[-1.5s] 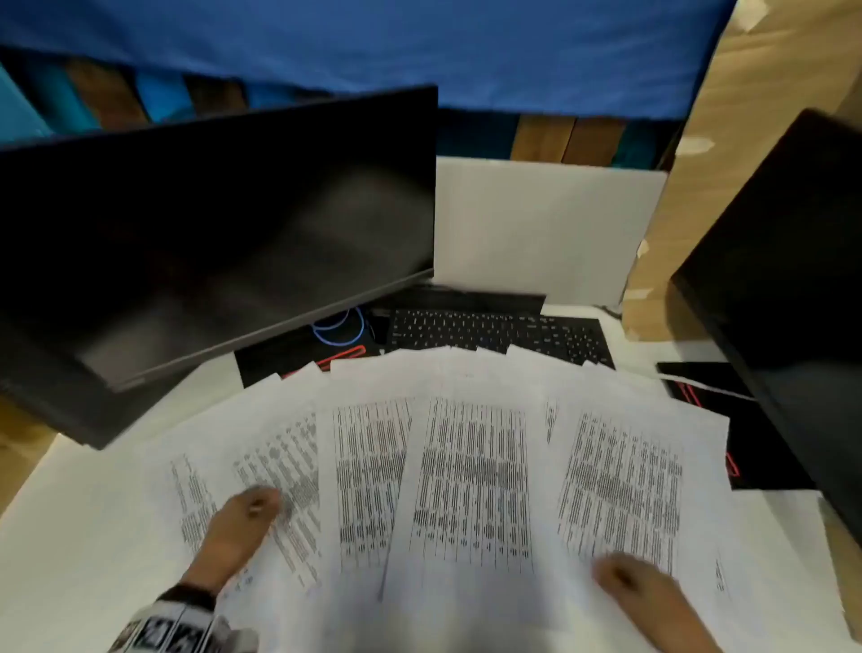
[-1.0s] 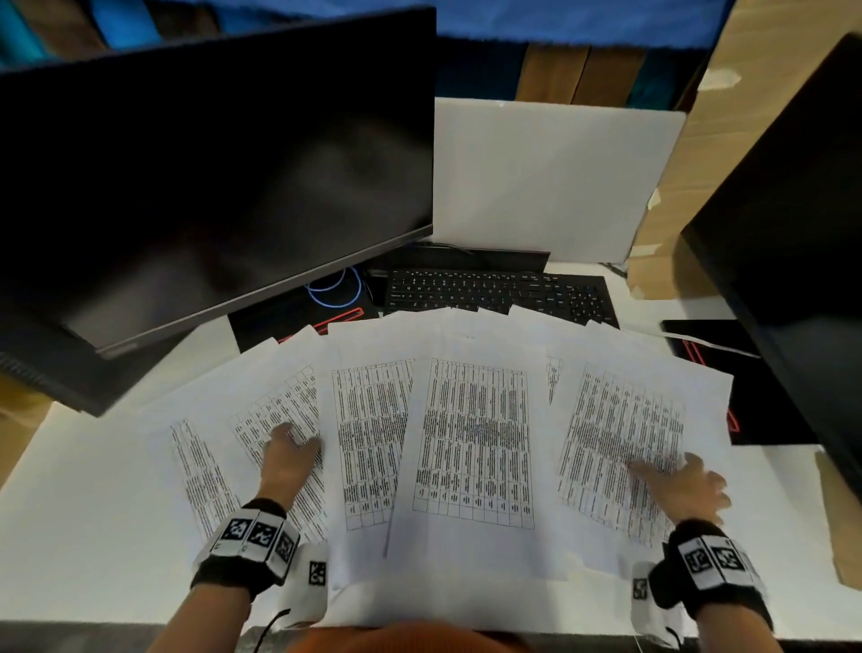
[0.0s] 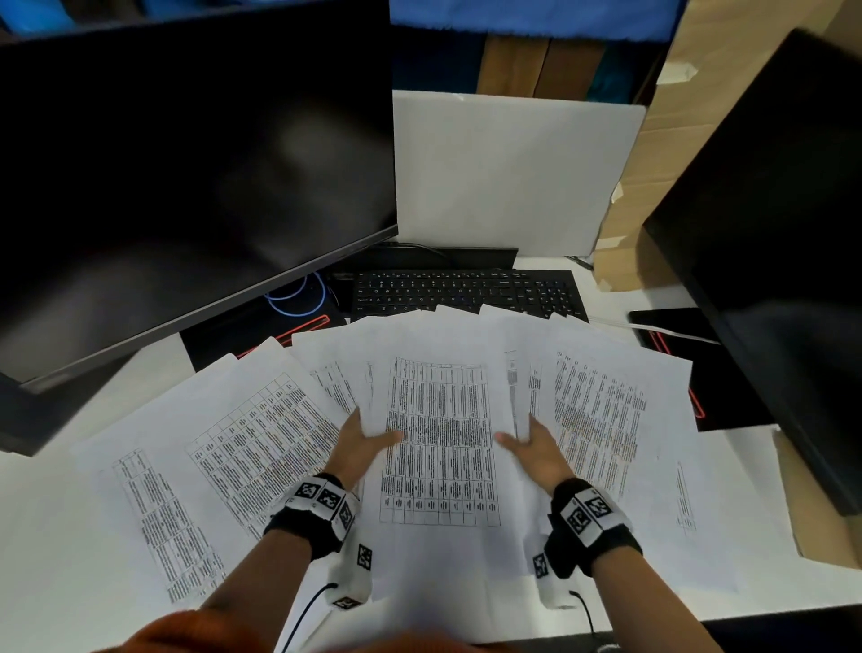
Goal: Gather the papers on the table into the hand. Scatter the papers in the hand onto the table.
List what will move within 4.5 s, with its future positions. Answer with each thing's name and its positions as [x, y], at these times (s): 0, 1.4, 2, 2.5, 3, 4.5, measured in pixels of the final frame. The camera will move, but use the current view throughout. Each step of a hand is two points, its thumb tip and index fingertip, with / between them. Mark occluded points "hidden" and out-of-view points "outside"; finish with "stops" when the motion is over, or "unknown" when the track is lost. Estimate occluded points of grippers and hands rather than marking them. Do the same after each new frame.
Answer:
stack of printed white paper sheets: [439, 438] [434, 307] [433, 367] [433, 368] [420, 355] [384, 358]
left hand: [410, 425]/[373, 402] [381, 368]/[372, 326] [385, 368]/[385, 317] [381, 366]/[377, 317] [372, 383]/[363, 345] [350, 379]/[332, 361]
right hand: [494, 430]/[501, 414] [494, 351]/[507, 321] [487, 355]/[493, 330] [487, 363]/[516, 351] [501, 381]/[510, 353] [744, 358]/[758, 349]

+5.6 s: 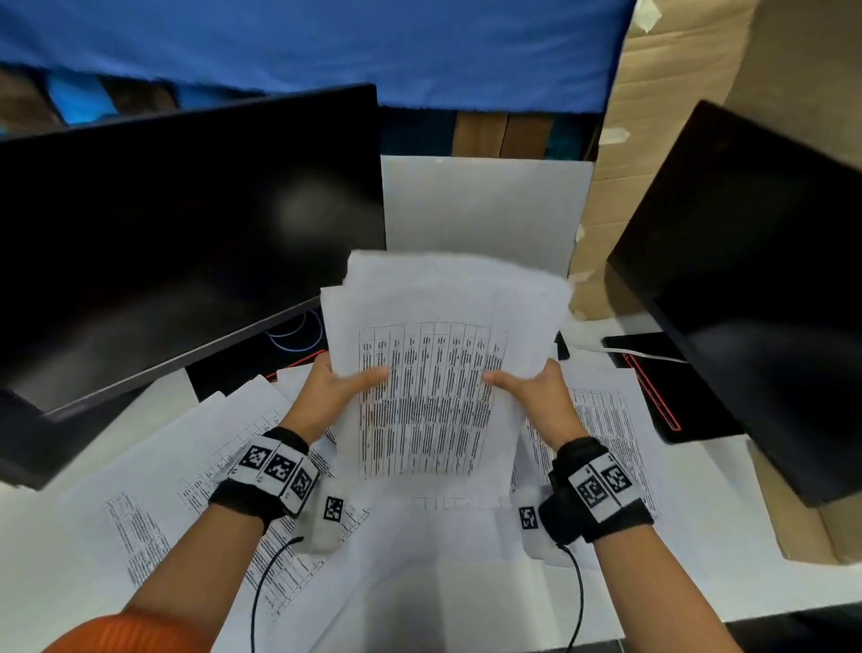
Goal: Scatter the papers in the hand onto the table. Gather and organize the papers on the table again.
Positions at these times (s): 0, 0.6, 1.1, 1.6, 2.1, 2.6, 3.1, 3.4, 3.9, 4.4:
stack of printed white paper sheets: [431, 377] [430, 388] [442, 375] [439, 372] [442, 370] [447, 364] [484, 362] [481, 361] [404, 320] [424, 315]
left hand: [396, 369]/[383, 340] [388, 370]/[386, 333] [251, 482]/[194, 472] [224, 522]/[103, 560] [205, 523]/[168, 544] [232, 524]/[217, 535] [147, 423]/[135, 402] [156, 335]/[110, 338] [332, 344]/[333, 325] [378, 361]/[352, 322]
right hand: [482, 372]/[492, 355] [483, 371]/[489, 343] [461, 407]/[492, 401] [456, 401]/[499, 386] [468, 402]/[514, 386] [472, 394]/[523, 380] [518, 379]/[522, 380] [511, 372]/[521, 370] [492, 348]/[488, 354] [479, 348]/[498, 324]

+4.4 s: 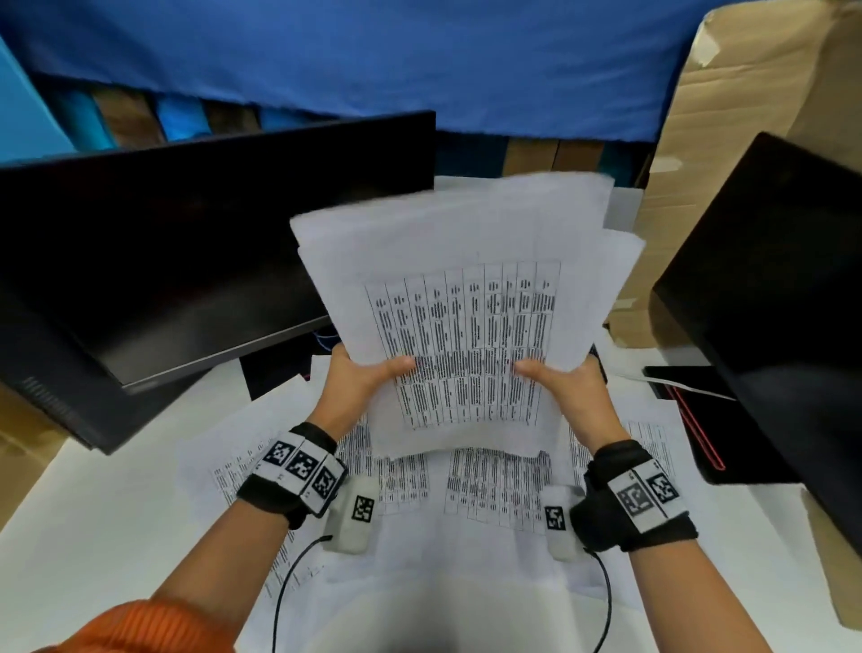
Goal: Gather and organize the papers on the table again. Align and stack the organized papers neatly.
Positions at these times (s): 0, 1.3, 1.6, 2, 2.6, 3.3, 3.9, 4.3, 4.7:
stack of printed white paper sheets: [465, 323] [482, 379] [498, 363] [507, 367] [507, 366] [515, 363] [507, 366] [404, 310] [439, 332]
left hand: [419, 361]/[397, 324] [233, 502]/[164, 535] [275, 482]/[254, 499] [324, 463]/[309, 474] [333, 448]/[313, 456] [297, 415]/[299, 437] [105, 256]/[135, 251] [324, 311]/[336, 297] [379, 341]/[377, 317]
right hand: [515, 359]/[536, 337] [497, 392]/[548, 387] [512, 375]/[556, 378] [528, 388]/[573, 391] [532, 387]/[581, 387] [531, 375]/[553, 375] [543, 372]/[552, 364] [504, 346]/[502, 332] [503, 347]/[502, 331]

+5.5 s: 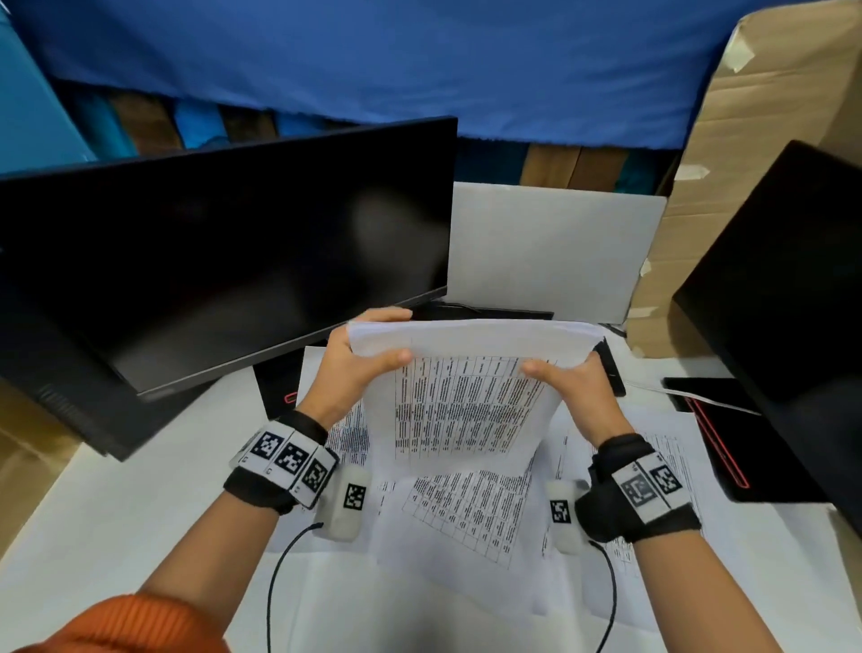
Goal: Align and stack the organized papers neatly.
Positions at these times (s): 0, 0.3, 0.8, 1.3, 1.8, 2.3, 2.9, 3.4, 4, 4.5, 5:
stack of printed white paper sheets: [465, 397] [465, 390] [475, 382] [438, 373] [430, 372] [423, 368] [425, 369] [422, 369] [405, 361] [483, 376] [471, 382]
left hand: [420, 357]/[410, 316] [430, 375]/[424, 344] [432, 385]/[416, 361] [397, 379]/[381, 361] [397, 375]/[351, 367] [386, 374]/[354, 366] [383, 378]/[353, 368] [381, 384]/[368, 364] [371, 369]/[363, 356] [400, 375]/[417, 378] [415, 370]/[406, 348]
right hand: [518, 367]/[525, 339] [499, 387]/[512, 363] [509, 403]/[515, 379] [668, 527]/[753, 536] [615, 499]/[660, 507] [640, 521]/[678, 517] [535, 481]/[564, 489] [622, 489]/[659, 493] [707, 423]/[721, 408] [561, 378]/[564, 373] [530, 385]/[546, 360]

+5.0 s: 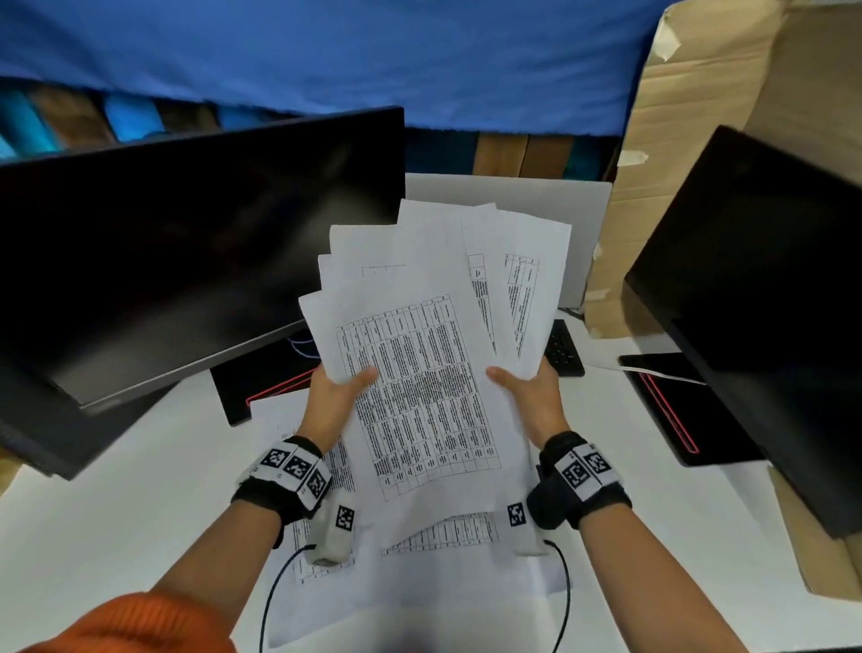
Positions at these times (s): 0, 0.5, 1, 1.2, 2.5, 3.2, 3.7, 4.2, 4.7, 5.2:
stack of printed white paper sheets: [431, 370] [438, 369] [436, 358] [438, 349] [431, 379] [430, 379] [523, 344] [514, 351] [517, 349] [541, 343]
left hand: [373, 362]/[365, 341] [393, 364]/[380, 344] [393, 364]/[380, 331] [387, 352]/[379, 323] [389, 373]/[383, 329] [387, 375]/[383, 349] [286, 480]/[220, 487] [359, 475]/[308, 485] [405, 463]/[371, 446] [378, 453]/[372, 457]
right hand: [488, 369]/[503, 344] [477, 379]/[491, 356] [468, 369]/[485, 343] [479, 352]/[495, 327] [468, 384]/[473, 349] [463, 388]/[470, 356] [547, 370]/[579, 367] [542, 375]/[579, 378] [539, 377]/[574, 382] [559, 371]/[601, 385]

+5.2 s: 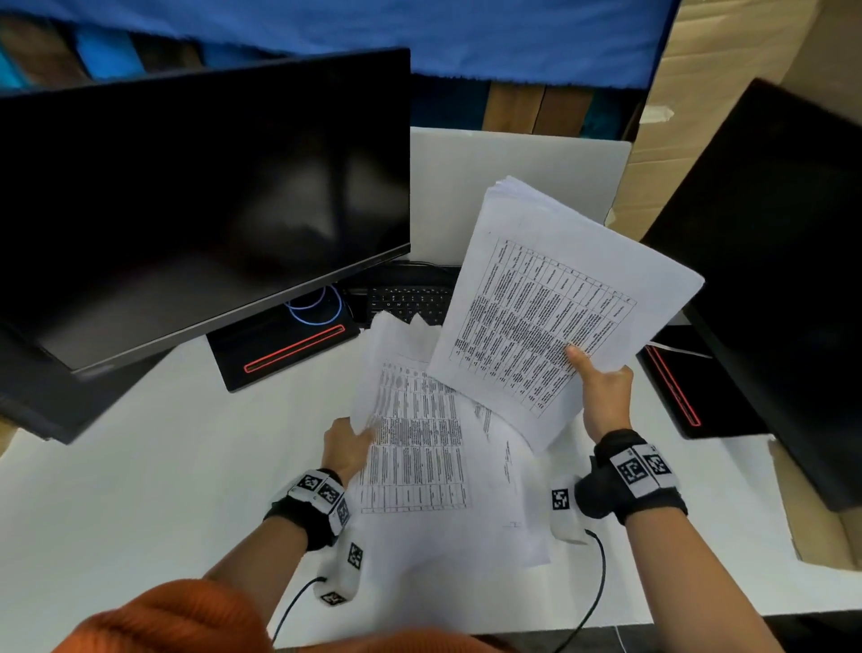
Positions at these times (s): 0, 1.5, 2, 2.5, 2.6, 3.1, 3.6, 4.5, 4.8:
stack of printed white paper sheets: [550, 314] [413, 310] [443, 360] [441, 375] [439, 377] [429, 322] [441, 360] [456, 460] [454, 438]
left hand: [379, 422]/[374, 426] [329, 316]/[331, 306] [361, 333]/[379, 335] [362, 343]/[376, 343] [359, 340]/[366, 337] [357, 320]/[344, 291] [399, 360]/[380, 309] [419, 428]/[403, 432] [416, 418]/[411, 409]
right hand: [568, 343]/[610, 358] [512, 325]/[505, 305] unknown

